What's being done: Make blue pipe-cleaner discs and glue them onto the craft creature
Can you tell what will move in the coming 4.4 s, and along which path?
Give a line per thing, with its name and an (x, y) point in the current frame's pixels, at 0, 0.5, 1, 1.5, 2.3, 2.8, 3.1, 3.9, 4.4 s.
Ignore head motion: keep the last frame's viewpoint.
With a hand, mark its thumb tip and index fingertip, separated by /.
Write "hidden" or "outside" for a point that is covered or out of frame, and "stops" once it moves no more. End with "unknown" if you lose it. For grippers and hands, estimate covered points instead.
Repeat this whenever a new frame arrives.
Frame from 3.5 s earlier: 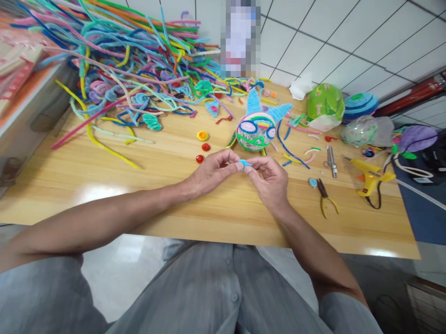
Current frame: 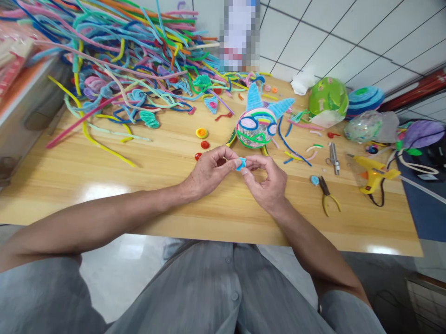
blue pipe-cleaner disc: (241, 164) (243, 165) (242, 165) (239, 167) (242, 167) (241, 167) (240, 168) (242, 177) (241, 175)
left hand: (244, 162)/(238, 165) (245, 163)/(240, 165) (246, 163)/(241, 168) (244, 160)/(238, 165) (248, 166)/(240, 170) (244, 165)/(241, 167) (239, 156)/(238, 157) (245, 173)/(239, 173) (247, 177)/(236, 182)
right hand: (243, 168)/(245, 159) (242, 167)/(243, 161) (242, 169)/(244, 162) (240, 167)/(239, 165) (242, 168)/(241, 162) (241, 166)/(243, 164) (240, 167)/(243, 163) (243, 175)/(243, 170) (242, 177)/(244, 167)

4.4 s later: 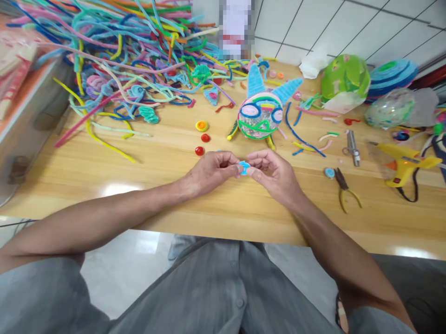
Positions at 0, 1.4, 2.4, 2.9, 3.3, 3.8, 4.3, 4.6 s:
blue pipe-cleaner disc: (243, 168) (246, 169) (244, 170) (243, 179) (245, 176) stops
left hand: (249, 169)/(238, 176) (247, 167)/(241, 175) (246, 170)/(235, 175) (241, 176)/(237, 182) (247, 179)/(240, 185) (247, 172)/(242, 171) (244, 172)/(244, 176) (245, 172)/(245, 175)
right hand: (244, 170)/(246, 160) (245, 169)/(246, 162) (246, 168)/(245, 163) (244, 178)/(240, 175) (248, 176)/(246, 177) (246, 172)/(247, 172) (243, 174)/(246, 171) (250, 166)/(251, 166)

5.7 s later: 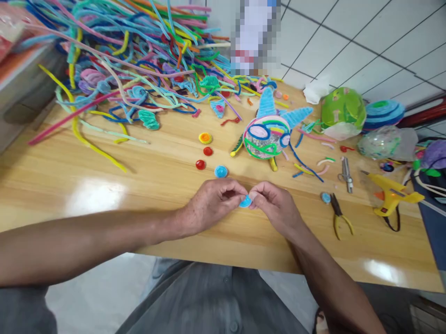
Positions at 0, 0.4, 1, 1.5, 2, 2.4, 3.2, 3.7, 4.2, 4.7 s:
right hand: (249, 194)/(250, 200) (254, 191)/(254, 197) (253, 198)/(252, 202) (254, 197)/(253, 200) (254, 198)/(254, 200) (255, 198)/(254, 201) (245, 194)/(247, 191) (247, 196)/(246, 194) stops

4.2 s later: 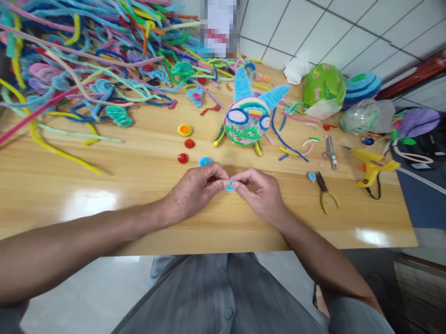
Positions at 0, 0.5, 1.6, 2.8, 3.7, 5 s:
blue pipe-cleaner disc: (231, 186) (232, 185) (232, 181) (228, 177) (232, 180) (232, 181)
left hand: (230, 182)/(226, 186) (234, 183)/(229, 184) (236, 182)/(228, 184) (228, 173)/(228, 179) (231, 178)/(231, 183) (235, 182)/(233, 186)
right hand: (232, 183)/(230, 183) (233, 181)/(230, 182) (367, 174)/(376, 179) (230, 182)/(227, 173) (234, 180)/(230, 179) (234, 183)/(235, 191)

